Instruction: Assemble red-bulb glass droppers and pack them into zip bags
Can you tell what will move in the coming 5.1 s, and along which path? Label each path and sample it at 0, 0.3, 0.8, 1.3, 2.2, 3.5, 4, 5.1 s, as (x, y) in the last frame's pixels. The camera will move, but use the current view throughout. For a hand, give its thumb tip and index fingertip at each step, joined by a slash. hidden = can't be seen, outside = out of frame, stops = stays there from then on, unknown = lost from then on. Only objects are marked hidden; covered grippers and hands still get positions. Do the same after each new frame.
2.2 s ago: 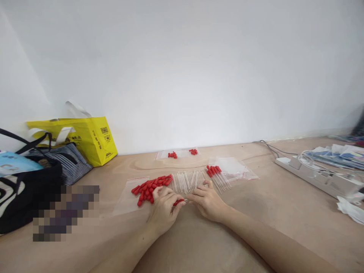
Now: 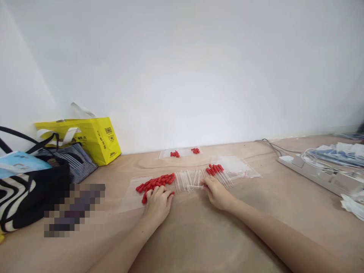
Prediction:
red rubber bulb: (172, 193) (175, 193) (178, 192) (178, 193) (180, 201) (183, 191) (206, 170) (205, 172)
clear glass dropper tube: (196, 187) (191, 189) (188, 190) (186, 192) (190, 199) (193, 193) (210, 177) hidden
left hand: (171, 194)/(172, 196) (175, 194)/(177, 195) (177, 194)/(180, 194) (179, 194)/(182, 195) (183, 200)/(185, 193) (181, 197)/(183, 188) (171, 194)/(170, 186) (173, 190)/(174, 191)
right hand: (205, 187)/(200, 187) (202, 192)/(193, 191) (201, 194)/(192, 191) (198, 196)/(189, 194) (197, 199)/(192, 200) (199, 195)/(197, 196) (211, 178)/(210, 180) (204, 189)/(206, 191)

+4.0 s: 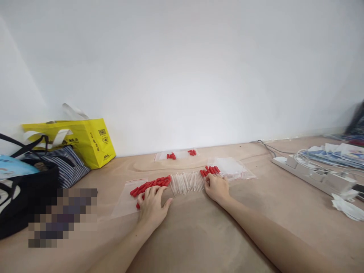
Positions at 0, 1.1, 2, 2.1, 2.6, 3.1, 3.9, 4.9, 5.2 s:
red rubber bulb: hidden (171, 192) (176, 199) (177, 200) (177, 199) (178, 202) (179, 204) (202, 173) (202, 173)
clear glass dropper tube: hidden (194, 190) (189, 198) (190, 197) (188, 199) (188, 201) (188, 203) (207, 179) (206, 179)
left hand: (167, 198)/(166, 189) (170, 193)/(170, 194) (177, 200)/(178, 202) (177, 200)/(179, 201) (178, 199)/(180, 200) (181, 202)/(182, 205) (184, 205)/(183, 207) (165, 194)/(163, 188) (162, 191)/(160, 187)
right hand: (208, 180)/(207, 182) (201, 192)/(203, 194) (197, 197)/(198, 199) (197, 195)/(198, 198) (194, 199)/(191, 201) (195, 201)/(193, 204) (192, 202)/(190, 207) (210, 179)/(209, 180) (208, 178)/(208, 180)

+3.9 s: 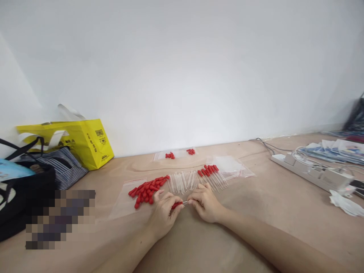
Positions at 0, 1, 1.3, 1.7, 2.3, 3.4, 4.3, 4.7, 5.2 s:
red rubber bulb: (177, 204) (201, 172) stops
clear glass dropper tube: (187, 202) (206, 178) (205, 178) hidden hidden hidden hidden hidden hidden
left hand: (182, 204)/(182, 206) (164, 194)/(162, 188) (160, 191)/(159, 187) (163, 184)/(162, 183) (168, 176)/(172, 177) (178, 202)/(181, 204) (180, 203)/(182, 206) (181, 205)/(181, 208) (183, 208)/(184, 211)
right hand: (190, 201)/(189, 206) (208, 178)/(208, 179) (206, 177)/(207, 179) (202, 177)/(203, 179) (208, 181)/(207, 183) (197, 200)/(200, 200) (193, 202)/(193, 206) (192, 205)/(191, 207) (190, 207)/(189, 210)

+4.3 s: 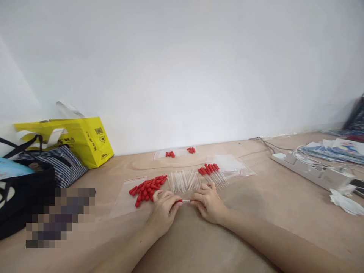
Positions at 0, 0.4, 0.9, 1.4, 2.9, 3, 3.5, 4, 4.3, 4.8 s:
red rubber bulb: (178, 202) (179, 204) (180, 207) (179, 204) (199, 173) stops
clear glass dropper tube: hidden hidden hidden hidden hidden hidden (195, 189) (191, 201) (191, 201) (192, 196)
left hand: (180, 201)/(182, 205) (181, 203)/(182, 207) (183, 206)/(184, 210) (182, 204)/(182, 207) (161, 186)/(161, 183) (162, 184)/(161, 183) (160, 182)/(164, 184) (164, 185)/(164, 186) (176, 207)/(177, 208) (179, 202)/(180, 204)
right hand: (193, 201)/(193, 205) (193, 203)/(191, 206) (190, 205)/(190, 209) (193, 203)/(192, 205) (201, 178)/(201, 179) (201, 178)/(200, 178) (201, 190)/(202, 192) (199, 202)/(201, 201) (196, 204)/(199, 198) (197, 195)/(198, 196)

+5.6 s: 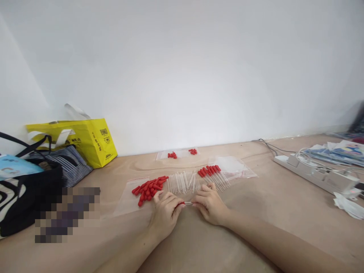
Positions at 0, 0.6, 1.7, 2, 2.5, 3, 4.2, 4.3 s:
red rubber bulb: (180, 204) (183, 208) (182, 202) (203, 170) (201, 173) stops
clear glass dropper tube: (189, 203) (190, 205) (190, 202) (210, 177) (206, 180) hidden hidden hidden
left hand: (183, 203)/(185, 208) (187, 206)/(187, 211) (184, 202)/(186, 202) (171, 194)/(171, 187) (157, 186)/(158, 185) (156, 189)/(155, 191) (182, 202)/(183, 204) (181, 201)/(183, 203)
right hand: (195, 204)/(194, 207) (193, 205)/(192, 207) (194, 202)/(194, 203) (210, 177)/(210, 180) (207, 177)/(210, 180) (198, 178)/(201, 180) (199, 203)/(197, 204) (198, 203)/(196, 204)

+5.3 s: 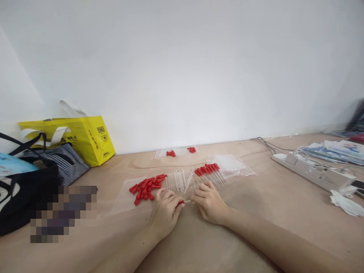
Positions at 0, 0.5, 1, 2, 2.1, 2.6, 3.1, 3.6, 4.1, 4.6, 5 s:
red rubber bulb: (181, 203) (182, 205) (180, 206) (203, 169) (203, 169) hidden hidden hidden hidden hidden hidden
clear glass dropper tube: (188, 202) (189, 204) (189, 204) (208, 175) (209, 176) hidden hidden hidden hidden hidden hidden
red rubber bulb: hidden hidden hidden hidden hidden (150, 196) (161, 194) (175, 211) (173, 208) (176, 201) (175, 203)
clear glass dropper tube: hidden hidden hidden hidden hidden hidden hidden (192, 198) (191, 202) (187, 198) (185, 202)
left hand: (182, 203)/(184, 206) (184, 205)/(186, 208) (185, 205)/(185, 210) (160, 191)/(159, 187) (160, 192)/(157, 190) (152, 198)/(155, 196) (161, 196)/(161, 198) (175, 214)/(181, 214) (177, 209)/(178, 210) (177, 203)/(180, 202) (178, 203)/(180, 205)
right hand: (196, 203)/(193, 205) (192, 203)/(193, 206) (193, 202)/(195, 208) (209, 175)/(207, 175) (209, 175)/(208, 176) (202, 175)/(204, 178) (198, 179)/(199, 181) (200, 197)/(201, 198) (197, 205)/(199, 201) (193, 198)/(194, 200) (190, 202)/(192, 206)

